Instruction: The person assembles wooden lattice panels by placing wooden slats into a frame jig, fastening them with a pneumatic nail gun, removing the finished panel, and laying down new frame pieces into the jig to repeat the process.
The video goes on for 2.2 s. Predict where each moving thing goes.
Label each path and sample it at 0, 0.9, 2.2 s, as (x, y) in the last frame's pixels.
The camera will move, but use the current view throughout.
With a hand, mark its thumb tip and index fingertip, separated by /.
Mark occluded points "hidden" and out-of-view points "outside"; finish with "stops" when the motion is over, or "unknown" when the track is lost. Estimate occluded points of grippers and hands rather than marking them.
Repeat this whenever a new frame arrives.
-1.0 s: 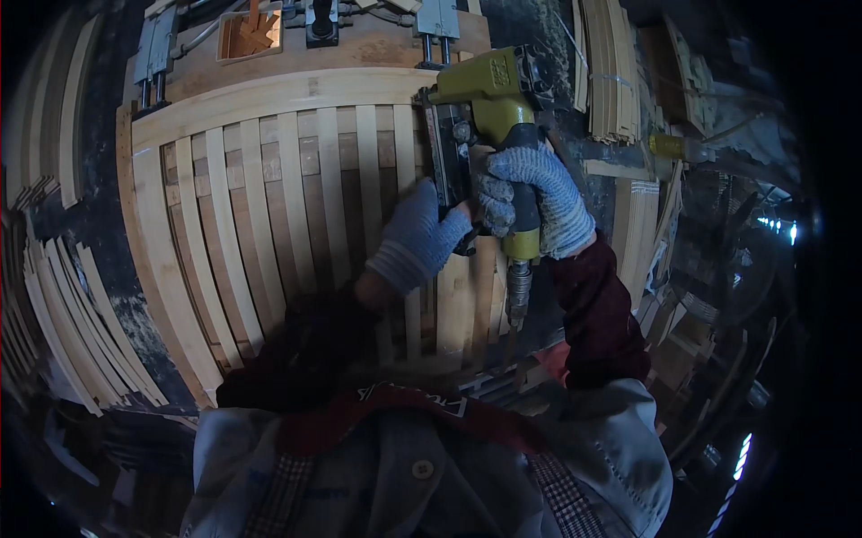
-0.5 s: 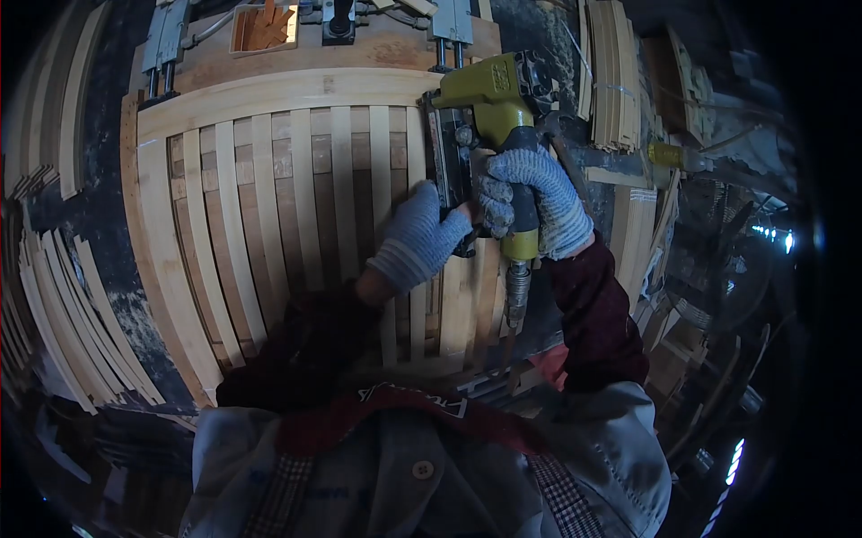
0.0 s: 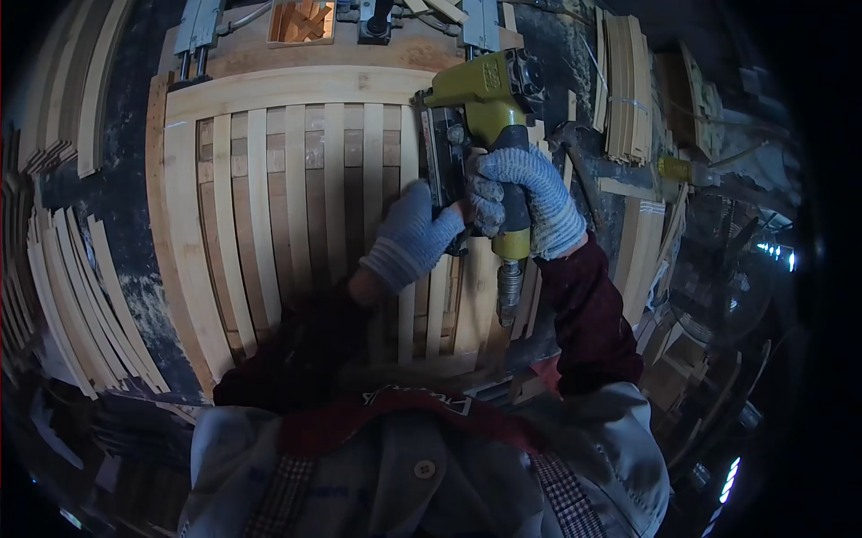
green pneumatic nail gun: (489, 132) (410, 117) (272, 112)
left hand: (466, 209)/(440, 207) (408, 205)/(388, 200) (323, 195)/(314, 195)
right hand: (491, 158)/(482, 168) (407, 147)/(405, 161) (265, 143)/(280, 146)

